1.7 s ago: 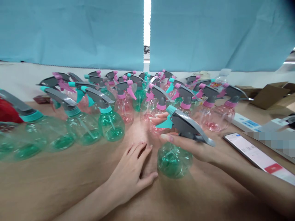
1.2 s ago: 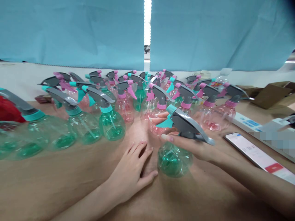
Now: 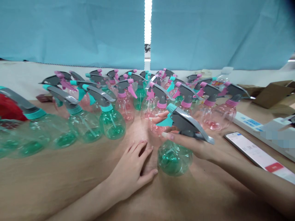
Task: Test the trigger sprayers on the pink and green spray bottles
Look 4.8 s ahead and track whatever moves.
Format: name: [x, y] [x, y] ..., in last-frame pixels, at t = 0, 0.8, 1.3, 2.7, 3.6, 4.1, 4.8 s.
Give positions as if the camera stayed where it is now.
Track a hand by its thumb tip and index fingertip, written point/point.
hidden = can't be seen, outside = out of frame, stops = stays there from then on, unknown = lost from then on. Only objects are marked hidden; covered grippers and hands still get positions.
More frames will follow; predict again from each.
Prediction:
right hand: [162, 136]/[164, 133] [163, 132]/[161, 129] [163, 137]/[156, 124] [163, 137]/[154, 121] [164, 136]/[158, 130] [166, 134]/[169, 135] [164, 133]/[157, 116]

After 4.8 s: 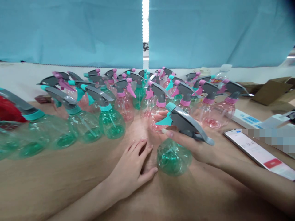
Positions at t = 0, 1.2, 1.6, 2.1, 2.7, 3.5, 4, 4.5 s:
right hand: [163, 132]/[155, 115] [163, 131]/[152, 115] [163, 132]/[154, 116] [168, 132]/[168, 134] [166, 137]/[154, 131] [164, 138]/[156, 127] [164, 137]/[158, 130] [165, 136]/[168, 134]

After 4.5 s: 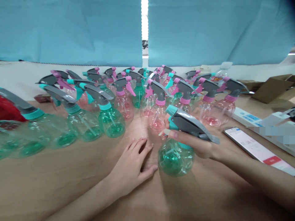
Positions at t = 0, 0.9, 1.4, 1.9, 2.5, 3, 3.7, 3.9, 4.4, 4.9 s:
green spray bottle with teal trigger: [178, 149] [156, 136] [147, 131] [135, 118] [135, 113] stops
pink spray bottle with pink trigger: [159, 112] [159, 112] [159, 112] [159, 112] [159, 112] [158, 112] [175, 149] [188, 159] [197, 160] [196, 143]
left hand: [155, 166]/[154, 146] [155, 165]/[153, 147] [136, 170]/[136, 153] [132, 170]/[132, 155] [132, 169]/[133, 154] [141, 157]/[145, 146] [178, 166]/[165, 134] [192, 177]/[177, 139] [199, 185]/[183, 145] [163, 166]/[161, 144]

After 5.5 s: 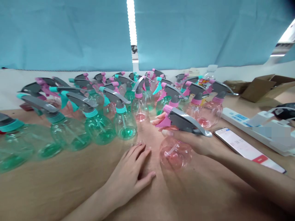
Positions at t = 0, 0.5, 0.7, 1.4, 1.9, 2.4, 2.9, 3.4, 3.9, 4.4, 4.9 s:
right hand: [163, 133]/[156, 123] [163, 127]/[164, 128] [165, 125]/[166, 127] [162, 132]/[159, 126] [169, 138]/[157, 126] [172, 137]/[168, 133] [169, 134]/[168, 133] [168, 133]/[170, 136] [172, 139]/[162, 128] unknown

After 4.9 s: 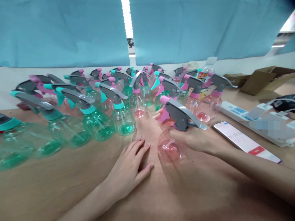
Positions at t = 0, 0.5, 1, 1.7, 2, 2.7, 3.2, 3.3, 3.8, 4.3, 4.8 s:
right hand: [169, 130]/[158, 121] [169, 133]/[152, 113] [163, 128]/[162, 125] [165, 131]/[163, 129] [169, 132]/[165, 128] [167, 129]/[170, 122] [169, 129]/[163, 128] [171, 129]/[167, 129] [168, 130]/[154, 122] [168, 128]/[168, 128] [166, 129]/[166, 131]

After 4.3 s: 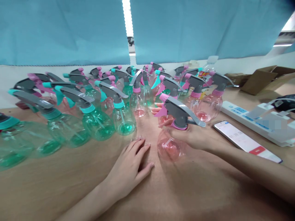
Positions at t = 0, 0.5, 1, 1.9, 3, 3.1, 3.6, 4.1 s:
right hand: [169, 128]/[168, 127] [167, 129]/[166, 130] [169, 130]/[168, 129] [172, 131]/[166, 127] [168, 130]/[157, 122] [168, 130]/[156, 122] [168, 131]/[155, 117] [168, 131]/[156, 119]

